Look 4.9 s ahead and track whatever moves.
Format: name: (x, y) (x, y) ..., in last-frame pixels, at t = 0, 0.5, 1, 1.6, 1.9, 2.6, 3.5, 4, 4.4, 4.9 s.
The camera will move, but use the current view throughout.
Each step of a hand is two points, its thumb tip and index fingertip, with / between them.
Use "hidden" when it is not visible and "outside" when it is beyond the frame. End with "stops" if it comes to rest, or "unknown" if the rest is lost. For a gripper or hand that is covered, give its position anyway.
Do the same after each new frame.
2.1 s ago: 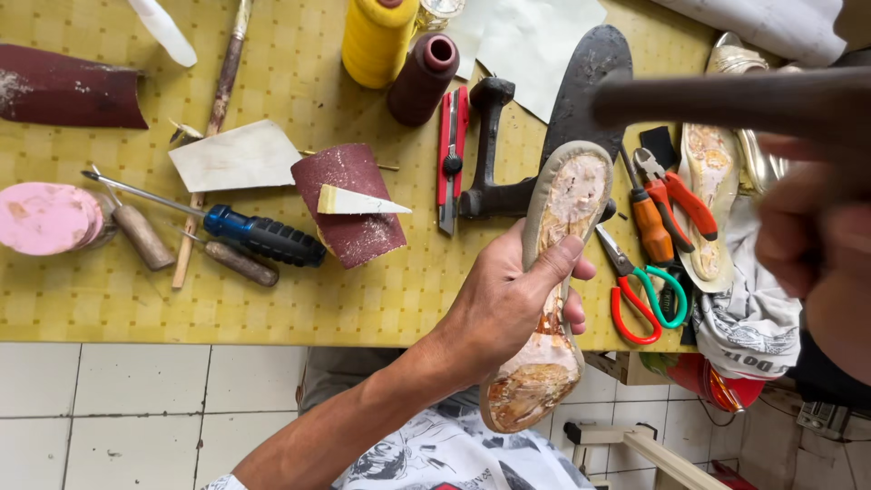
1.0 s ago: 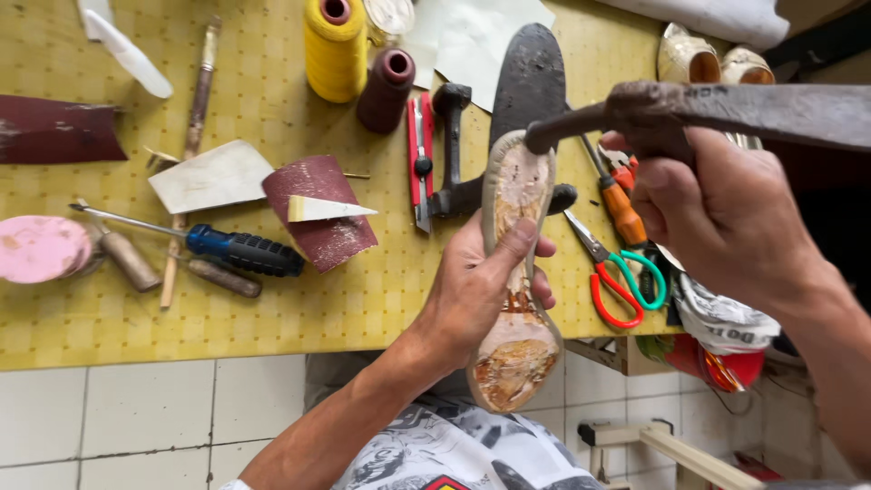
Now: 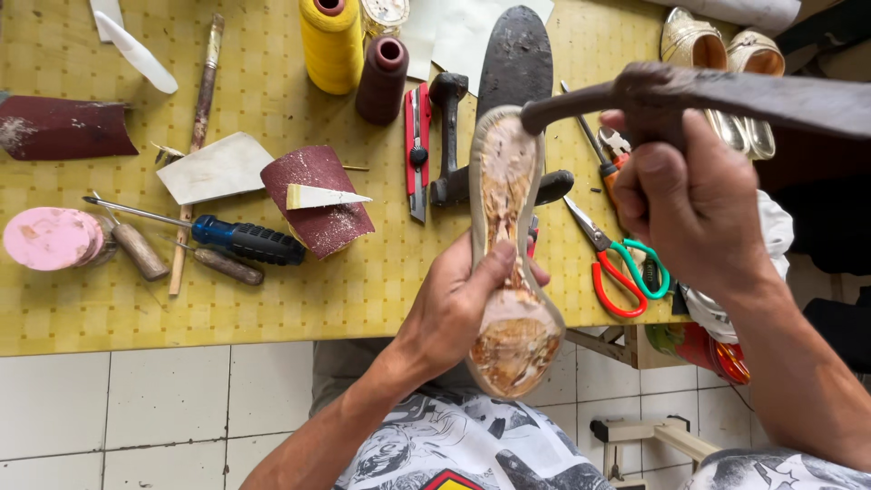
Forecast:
worn beige shoe insole: (509, 252) (499, 221) (507, 190) (495, 119) (508, 113) (494, 113) (497, 109) (491, 113) (460, 305) (446, 310)
cobbler's hammer: (660, 106) (766, 122) (655, 163) (707, 149) (760, 193) (674, 175) (614, 206) (749, 95) (666, 263) (546, 361)
left hand: (508, 245)/(523, 249) (500, 201)/(522, 225) (487, 249)/(496, 246) (456, 123)/(433, 129) (473, 115)/(448, 114) (467, 98)/(467, 89) (467, 97)/(465, 82) (449, 97)/(448, 96) (451, 290)/(448, 294) (508, 382)/(456, 281)
right hand: (648, 141)/(612, 130) (732, 160)/(694, 138) (639, 187)/(603, 170) (687, 177)/(659, 165) (737, 234)/(667, 232) (647, 192)/(644, 220) (583, 202)/(581, 177) (701, 148)/(694, 118) (628, 286)/(630, 266) (525, 369)/(526, 362)

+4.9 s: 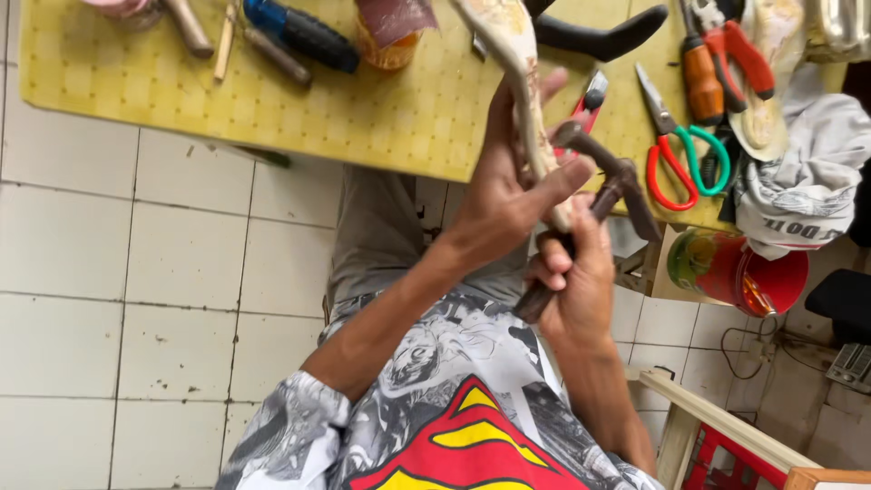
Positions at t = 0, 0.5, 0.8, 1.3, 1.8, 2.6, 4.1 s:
worn beige shoe insole: (525, 88) (494, 111) (497, 113) (499, 114) (506, 142) (395, 297) (399, 303)
cobbler's hammer: (606, 193) (641, 222) (738, 217) (768, 183) (622, 218) (440, 288) (458, 327)
left hand: (583, 167)/(538, 66) (510, 173)/(500, 89) (497, 183)/(507, 103) (490, 199)/(494, 111) (517, 211)/(514, 121) (385, 312)/(408, 325) (394, 324)/(406, 329)
right hand: (582, 198)/(581, 198) (630, 240)/(587, 259) (736, 242)/(697, 238) (814, 325)/(746, 266) (590, 221)/(592, 191) (446, 295)/(448, 325) (454, 315)/(456, 343)

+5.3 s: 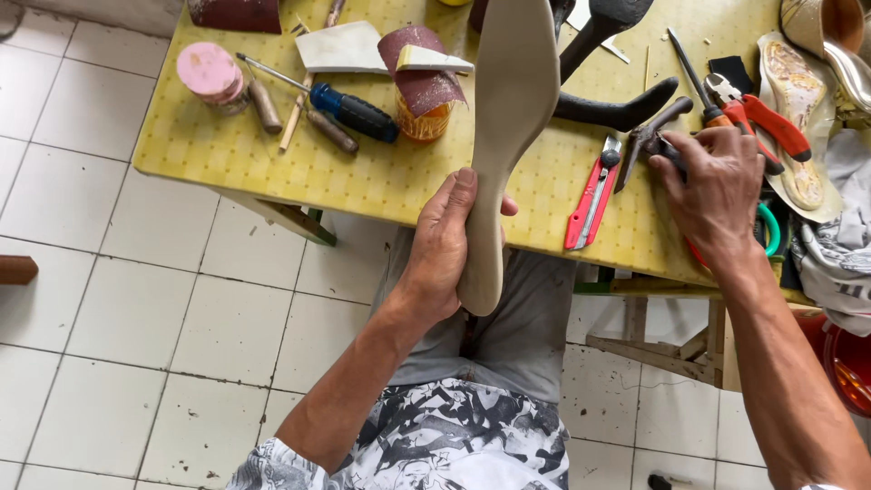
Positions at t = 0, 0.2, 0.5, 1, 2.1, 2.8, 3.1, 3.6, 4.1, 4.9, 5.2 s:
worn beige shoe insole: (501, 136) (516, 127) (511, 129) (507, 146) (492, 208) (489, 246) (489, 248) (486, 247) (487, 242) (492, 241) (493, 234)
red utility knife: (593, 196) (593, 196) (593, 196) (593, 196) (593, 196) (593, 196) (608, 192) (608, 192) (601, 187) (658, 216) (569, 267)
left hand: (466, 170)/(502, 202) (480, 166)/(513, 197) (477, 168)/(482, 198) (476, 178)/(506, 197) (462, 205)/(538, 233) (467, 244)/(535, 265) (469, 252)/(523, 259) (470, 254)/(513, 260) (453, 243)/(514, 270) (470, 260)/(507, 265) (470, 253)/(495, 243)
right hand: (653, 163)/(672, 133) (671, 163)/(680, 150) (519, 235)/(534, 173) (529, 235)/(544, 184) (575, 205)/(594, 178) (591, 210)/(629, 167) (607, 212)/(630, 173) (603, 205)/(623, 162) (612, 178)/(634, 160) (647, 227)/(655, 208) (567, 281)/(562, 265)

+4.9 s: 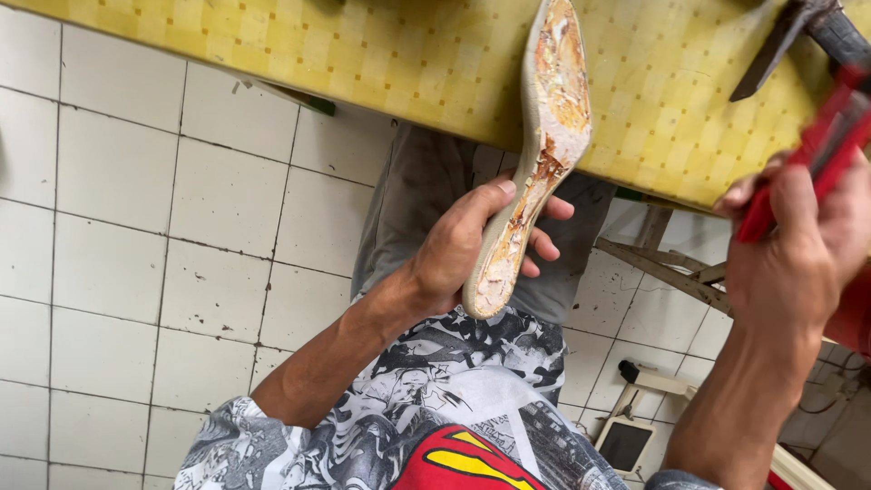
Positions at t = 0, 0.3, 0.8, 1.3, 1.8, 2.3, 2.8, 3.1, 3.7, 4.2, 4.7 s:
red utility knife: (812, 150) (647, 209) (593, 180) (587, 180) (585, 184) (584, 198) (579, 197) (580, 196) (585, 207) (573, 210) (572, 213)
left hand: (509, 187)/(558, 196) (513, 181)/(548, 162) (511, 179)/(548, 160) (509, 178)/(547, 160) (506, 180)/(539, 166) (509, 180)/(547, 172) (511, 179)/(549, 163) (510, 179)/(546, 165) (514, 180)/(551, 164) (513, 181)/(551, 165) (508, 183)/(548, 175)
right hand: (783, 164)/(805, 133) (637, 229)/(635, 204) (588, 202)/(582, 154) (584, 202)/(580, 155) (578, 206)/(576, 157) (579, 217)/(581, 167) (575, 216)/(574, 168) (575, 216)/(573, 168) (578, 224)/(579, 174) (570, 228)/(568, 177) (568, 233)/(567, 181)

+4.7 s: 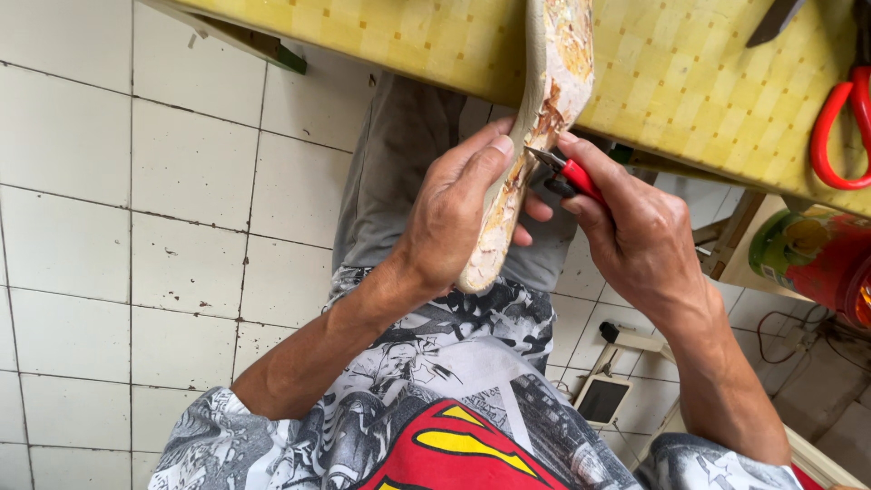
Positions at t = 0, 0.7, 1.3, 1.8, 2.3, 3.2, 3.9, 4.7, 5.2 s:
worn beige shoe insole: (544, 120) (567, 152) (567, 149) (557, 158) (590, 273) outside outside outside outside
cobbler's hammer: (776, 19) (776, 19) (776, 19) (776, 19) (851, 6) hidden outside outside outside
red utility knife: (578, 178) (675, 11) (726, 30) stops
left hand: (506, 144)/(550, 135) (528, 172)/(565, 174) (538, 180)/(551, 179) (527, 261)/(565, 207) (555, 355)/(591, 293) outside outside outside outside
right hand: (570, 200)/(570, 143) (659, 19)/outside (606, 139)/(669, 20) (870, 15)/outside outside unknown

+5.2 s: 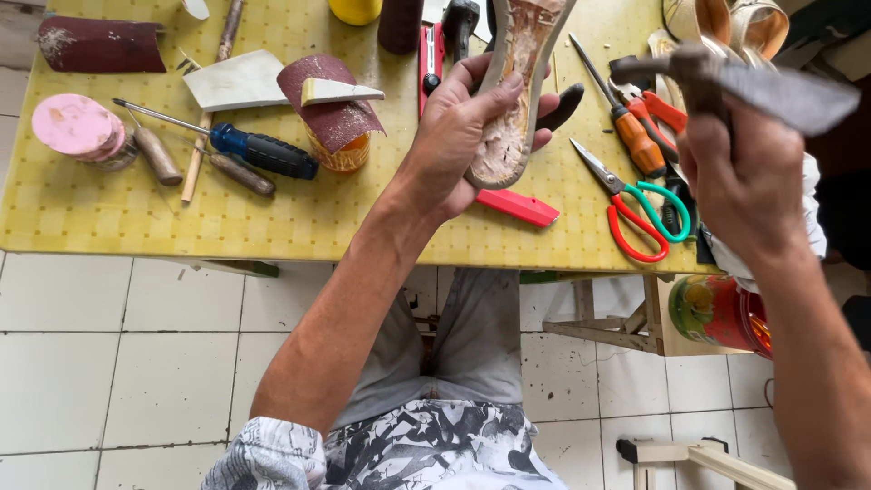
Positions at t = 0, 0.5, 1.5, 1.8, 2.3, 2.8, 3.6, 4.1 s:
worn beige shoe insole: (525, 48) outside outside outside outside outside (531, 29) (524, 58)
cobbler's hammer: (708, 84) (699, 74) outside outside (652, 113) (585, 144) (565, 176) (565, 176)
left hand: (515, 81)/(510, 56) outside outside outside outside outside (522, 41)/outside (517, 61)/(529, 29)
right hand: (701, 118)/(692, 150) (680, 113)/(664, 114) outside (612, 18)/(608, 16) (639, 125)/(620, 85) (578, 156)/(589, 133) (524, 185)/(558, 133) (556, 130)/(549, 125)

